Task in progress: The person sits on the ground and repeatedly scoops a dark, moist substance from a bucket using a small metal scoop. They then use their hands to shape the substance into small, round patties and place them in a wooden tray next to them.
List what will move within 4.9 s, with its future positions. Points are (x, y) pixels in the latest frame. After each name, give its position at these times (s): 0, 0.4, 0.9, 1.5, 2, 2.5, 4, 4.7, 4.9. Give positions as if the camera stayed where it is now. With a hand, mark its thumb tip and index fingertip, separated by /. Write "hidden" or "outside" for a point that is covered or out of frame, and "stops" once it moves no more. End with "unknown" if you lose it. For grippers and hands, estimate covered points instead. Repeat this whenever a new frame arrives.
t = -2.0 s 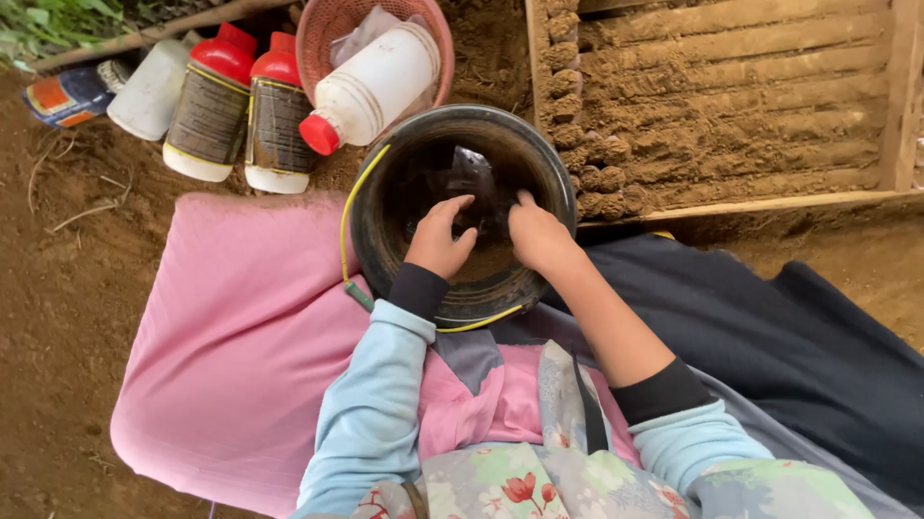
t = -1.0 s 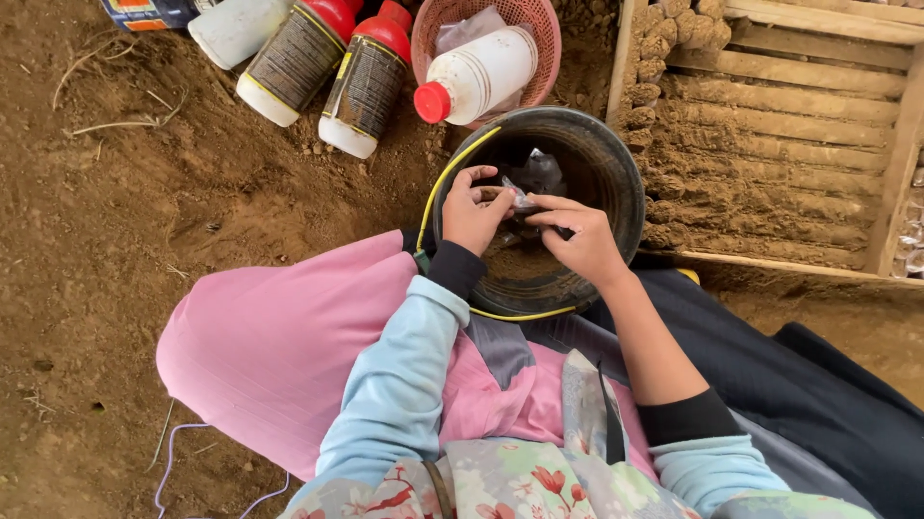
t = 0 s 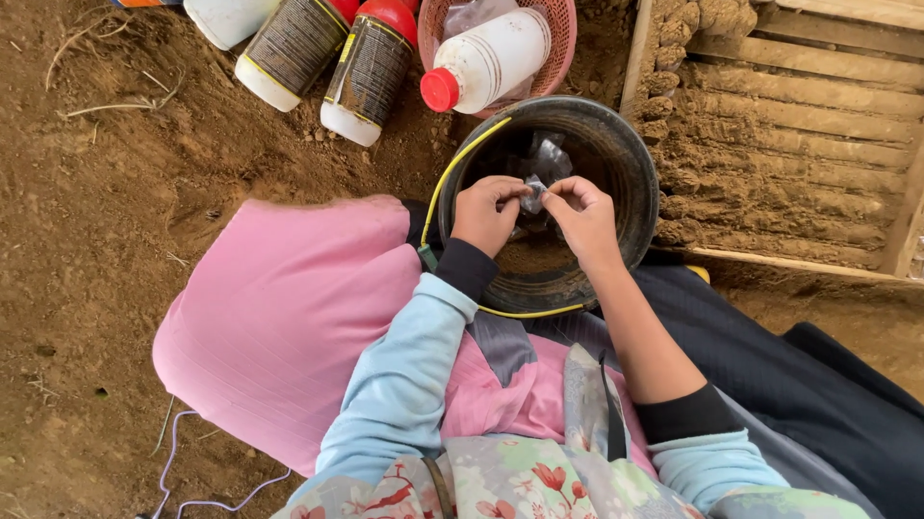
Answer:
left hand: (515, 196)/(527, 189) (509, 192)/(519, 182) (506, 197)/(520, 186) (512, 210)/(520, 188) (518, 212)/(520, 187) (518, 203)/(525, 184) (524, 203)/(524, 181) (535, 207)/(543, 183) (534, 210)/(544, 188)
right hand: (547, 197)/(546, 193) (528, 253)/(541, 247) (519, 247)/(510, 232) (533, 210)/(532, 187) (528, 215)/(529, 185) (539, 244)/(544, 236) (543, 209)/(539, 182) (541, 198)/(543, 177) (552, 202)/(551, 178)

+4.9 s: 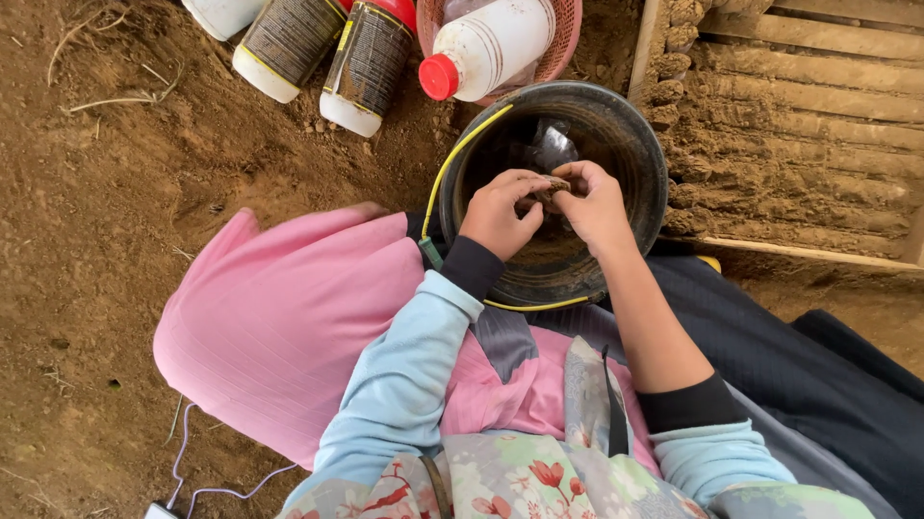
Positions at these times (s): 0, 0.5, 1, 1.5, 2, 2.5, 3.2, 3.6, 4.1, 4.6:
left hand: (538, 206)/(548, 183) (536, 216)/(548, 163) (538, 208)/(542, 177) (534, 206)/(535, 186) (538, 207)/(543, 178) (536, 207)/(539, 183) (541, 209)/(536, 182) (546, 215)/(539, 183) (546, 209)/(546, 175) (534, 207)/(533, 157)
right hand: (556, 196)/(555, 172) (554, 205)/(557, 172) (565, 194)/(558, 158) (500, 249)/(511, 234) (537, 226)/(533, 212) (571, 203)/(560, 180) (586, 198)/(561, 176) (582, 227)/(546, 206) (593, 214)/(551, 194) (504, 259)/(510, 238)

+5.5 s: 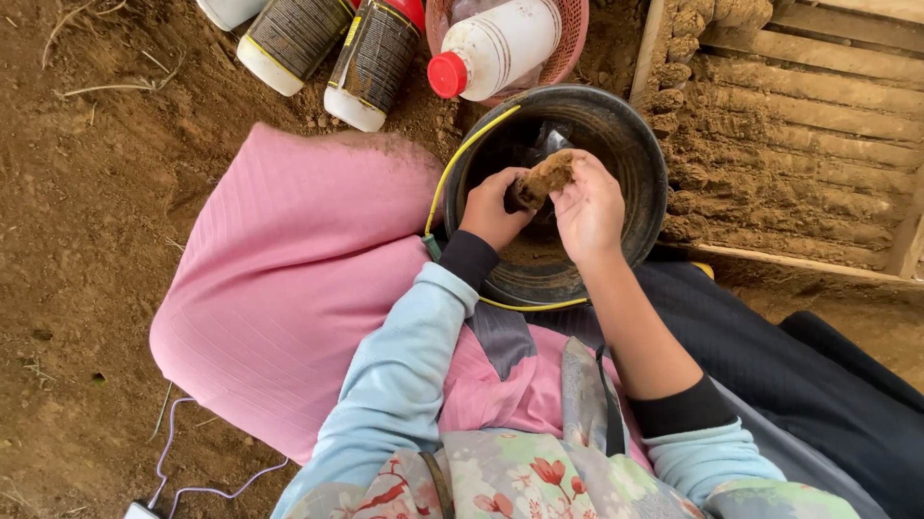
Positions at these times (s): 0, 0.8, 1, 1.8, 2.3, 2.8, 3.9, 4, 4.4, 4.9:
small clear plastic seedling bag: (524, 193) (525, 195) (525, 193) (519, 192) (518, 191) (518, 190) (535, 200) (538, 196) (543, 210) (662, 195)
left hand: (530, 207)/(530, 171) (534, 209)/(529, 178) (535, 206)/(530, 175) (528, 207)/(526, 171) (529, 205)/(525, 170) (524, 205)/(525, 171) (544, 218)/(530, 165) (543, 217)/(534, 166) (546, 230)/(545, 179) (557, 230)/(561, 185)
right hand: (577, 160)/(561, 150) (562, 173)/(527, 196) (577, 163)/(531, 164) (508, 256)/(504, 247) (561, 199)/(542, 175) (553, 218)/(524, 154) (547, 231)/(543, 160) (553, 230)/(555, 153) (572, 230)/(552, 173) (657, 211)/(661, 183)

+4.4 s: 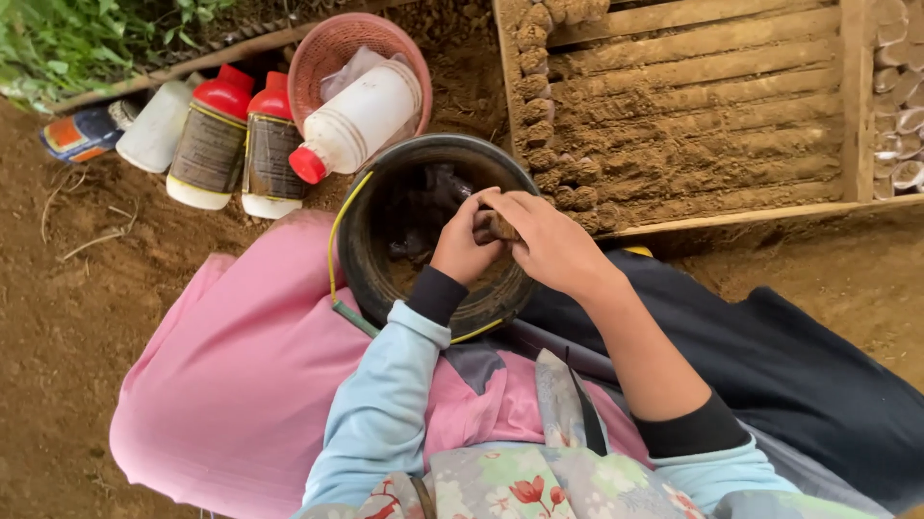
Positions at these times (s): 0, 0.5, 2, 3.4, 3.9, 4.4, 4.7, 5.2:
small clear plastic seedling bag: (495, 226) (621, 171) (620, 192) hidden hidden hidden hidden hidden
left hand: (509, 241)/(498, 190) (516, 241)/(512, 194) (469, 220)/(467, 187) (473, 231)/(467, 190) (464, 222)/(458, 207) (468, 223)/(463, 227) (461, 219)/(478, 214) (461, 216)/(471, 202)
right hand: (521, 241)/(484, 193) (620, 190)/(616, 159) (627, 181)/(618, 155) (517, 229)/(514, 209) (498, 236)/(498, 216) (482, 219)/(484, 211) (494, 208)/(488, 194) (527, 234)/(529, 214)

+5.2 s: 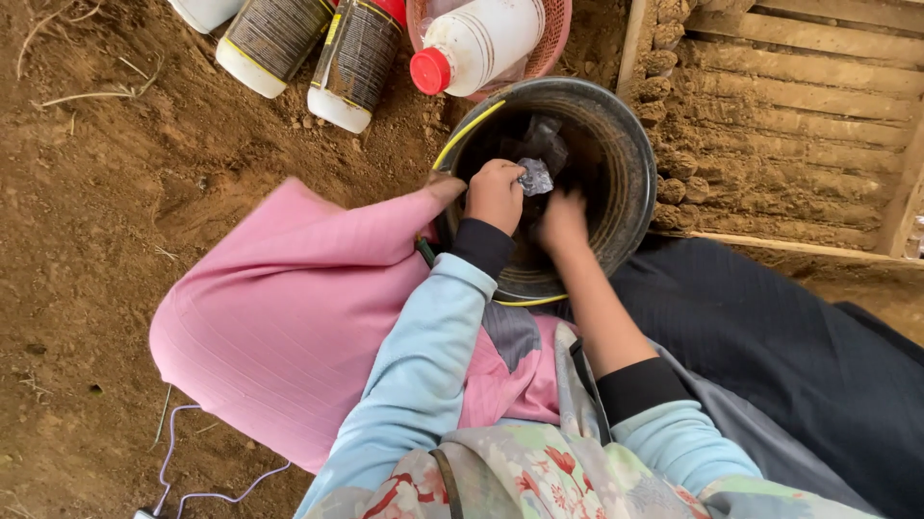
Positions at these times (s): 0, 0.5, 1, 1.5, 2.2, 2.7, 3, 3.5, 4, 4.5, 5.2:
left hand: (513, 180)/(523, 170) (516, 176)/(531, 161) (522, 175)/(528, 168) (516, 174)/(528, 167) (523, 195)/(534, 175) (529, 199)/(528, 178) (530, 195)/(533, 174) (528, 189)/(535, 169) stops
right hand: (552, 218)/(556, 199) (577, 182)/(572, 161) (543, 224)/(552, 208) (554, 188)/(559, 174) (538, 190)/(538, 173) (537, 199)/(533, 176) (583, 187)/(587, 170) (542, 230)/(540, 218) (544, 193)/(540, 170) (569, 224)/(577, 203) (563, 188)/(567, 165)

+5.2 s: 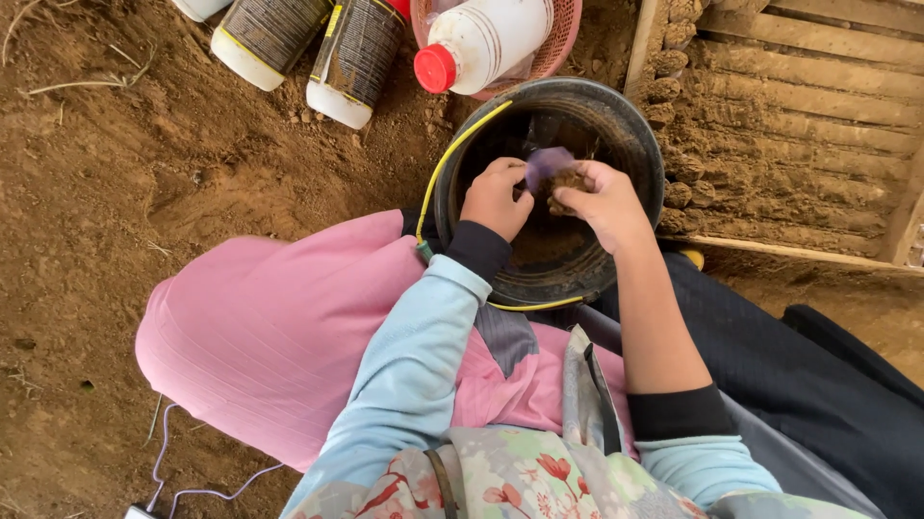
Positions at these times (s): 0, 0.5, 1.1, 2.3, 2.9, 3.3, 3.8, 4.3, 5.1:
purplish translucent plastic bag: (549, 166) (545, 137) stops
left hand: (526, 193)/(531, 174) (529, 190)/(534, 168) (536, 192)/(544, 169) (545, 199)/(551, 163) (542, 191)/(537, 157) (532, 189)/(535, 155) (526, 192)/(533, 157) (528, 191)/(535, 156) (532, 185)/(527, 150)
right hand: (555, 194)/(560, 170) (558, 183)/(576, 144) (548, 184)/(562, 154) (552, 188)/(567, 145) (509, 250)/(514, 225) (554, 208)/(553, 192) (548, 185)/(541, 156) (578, 196)/(542, 166) (547, 240)/(553, 222)

